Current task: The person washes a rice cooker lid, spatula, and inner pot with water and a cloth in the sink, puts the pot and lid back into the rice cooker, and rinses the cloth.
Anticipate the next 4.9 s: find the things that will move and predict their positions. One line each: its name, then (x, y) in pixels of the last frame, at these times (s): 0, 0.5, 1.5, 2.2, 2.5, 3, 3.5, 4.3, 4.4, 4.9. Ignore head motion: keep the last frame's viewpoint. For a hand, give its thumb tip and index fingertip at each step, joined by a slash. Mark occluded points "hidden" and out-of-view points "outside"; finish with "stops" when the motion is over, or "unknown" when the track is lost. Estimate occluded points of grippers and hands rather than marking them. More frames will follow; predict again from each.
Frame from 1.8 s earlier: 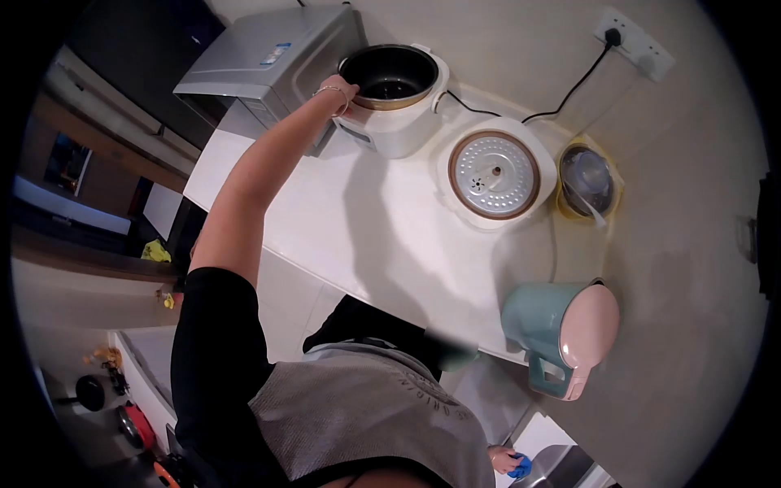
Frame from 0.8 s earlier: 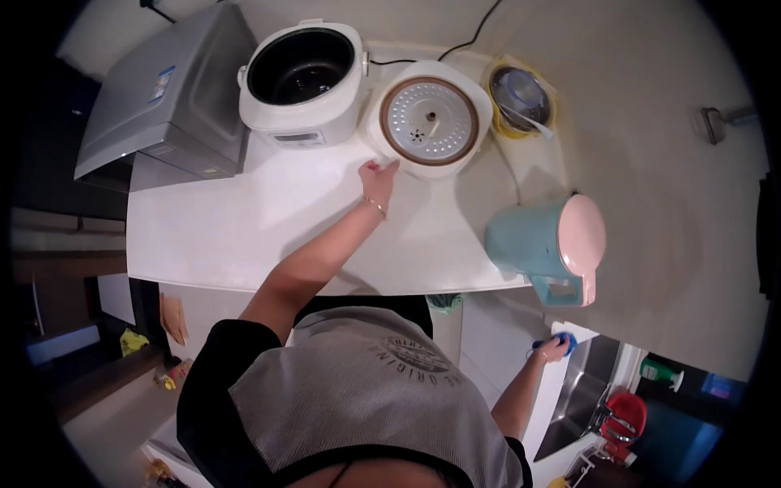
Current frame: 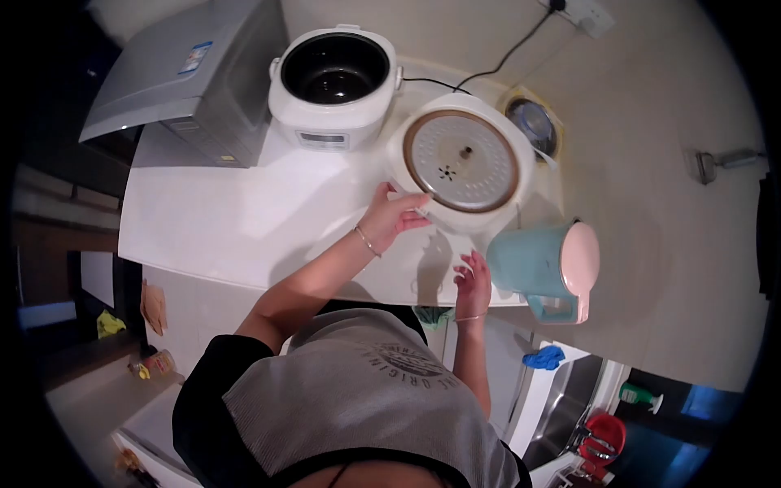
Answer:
white rice cooker lid: (463, 161) (460, 140) (351, 24) (328, 67) (321, 62) (330, 72) stops
left hand: (424, 195)/(407, 187) (376, 197)/(381, 163) (277, 38)/(272, 28) (257, 111)/(257, 100) (265, 80)/(265, 76) (307, 37)/(294, 21) (454, 266)/(467, 257) (472, 363)/(482, 358) (495, 380)/(505, 377) (548, 378)/(564, 371)
right hand: (475, 267)/(475, 255) (497, 184)/(476, 164) outside (310, 49)/(327, 37) (327, 38)/(343, 28) (461, 301)/(456, 293) (555, 309)/(568, 304) (512, 367)/(527, 363) (489, 398)/(499, 395) (418, 472)/(418, 473)

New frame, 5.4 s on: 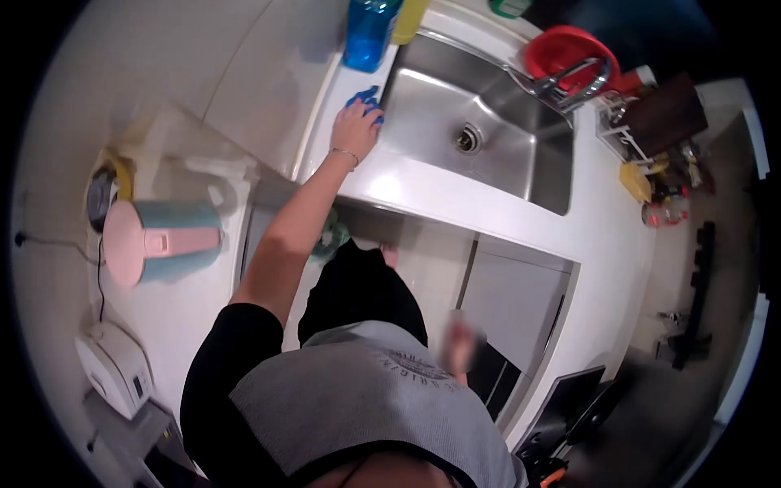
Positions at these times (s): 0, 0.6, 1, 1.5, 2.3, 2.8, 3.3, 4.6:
blue cloth: (365, 105) (382, 193) (391, 215) (386, 337) (469, 217) (502, 106) (404, 57) (366, 134)
left hand: (377, 124)/(379, 115) (398, 207)/(402, 198) (405, 236)/(405, 230) (364, 358)/(362, 340) (450, 265)/(442, 252) (473, 147)/(458, 127) (357, 60)/(341, 54) (344, 148)/(326, 155)
right hand: (459, 326)/(455, 321) (472, 241)/(468, 241) (442, 255)/(436, 246) (391, 321)/(384, 312) (531, 187)/(534, 163) (550, 64)/(547, 44) outside (382, 102)/(378, 100)

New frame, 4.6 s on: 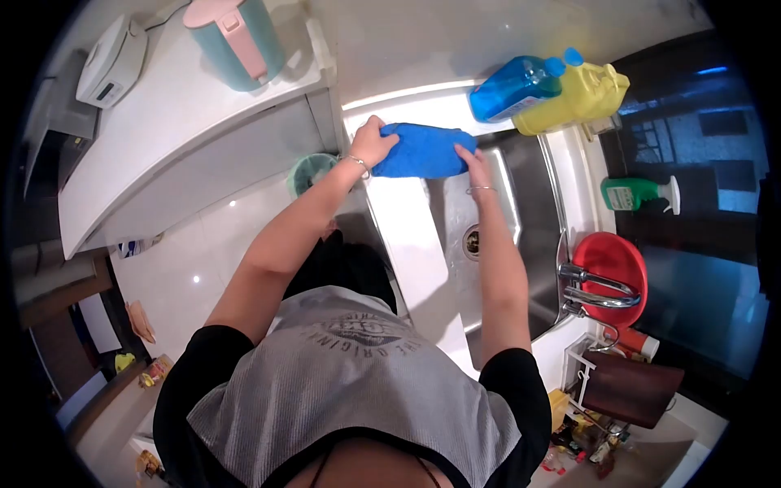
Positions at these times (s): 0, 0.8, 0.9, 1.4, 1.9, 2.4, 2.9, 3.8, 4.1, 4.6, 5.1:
blue cloth: (422, 151) (399, 115) stops
left hand: (397, 138)/(383, 128) (209, 314)/(204, 315) (212, 354)/(209, 355) (196, 405)/(197, 405) (159, 403)/(160, 404) (154, 416)/(155, 417) (132, 399)/(135, 403) (73, 252)/(75, 252) (92, 251)/(95, 250) (113, 194)/(116, 188) (193, 123)/(197, 118)
right hand: (457, 146)/(457, 144) (370, 137)/(379, 114) (366, 134)/(381, 114) (163, 281)/(162, 268) (113, 266)/(115, 260) (94, 353)/(96, 352) (119, 403)/(121, 402) (96, 307)/(98, 304) (137, 347)/(139, 346) (163, 290)/(166, 283) (215, 270)/(223, 265)

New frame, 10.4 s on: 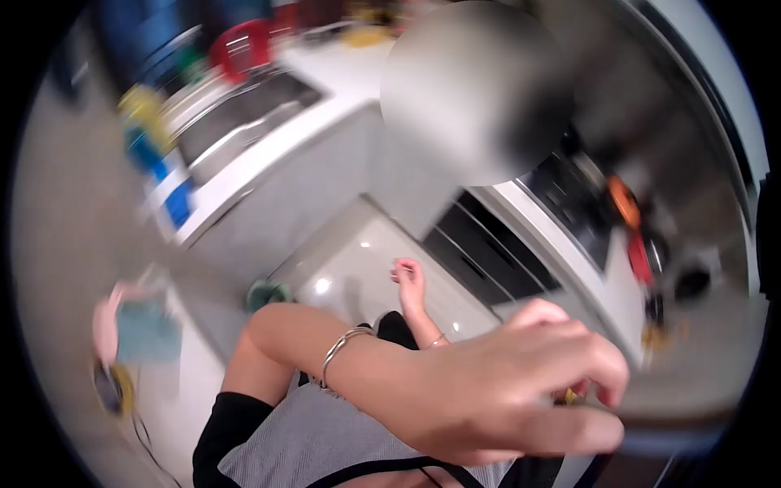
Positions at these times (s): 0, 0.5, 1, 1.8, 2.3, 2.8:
left hand: (546, 433)/(590, 447) (585, 347)/(590, 343) (629, 391)/(632, 390) (621, 427)/(623, 427) outside outside
right hand: (400, 268)/(400, 265) (588, 409)/(587, 408) (610, 437)/(608, 436) (632, 462)/(631, 460) outside outside

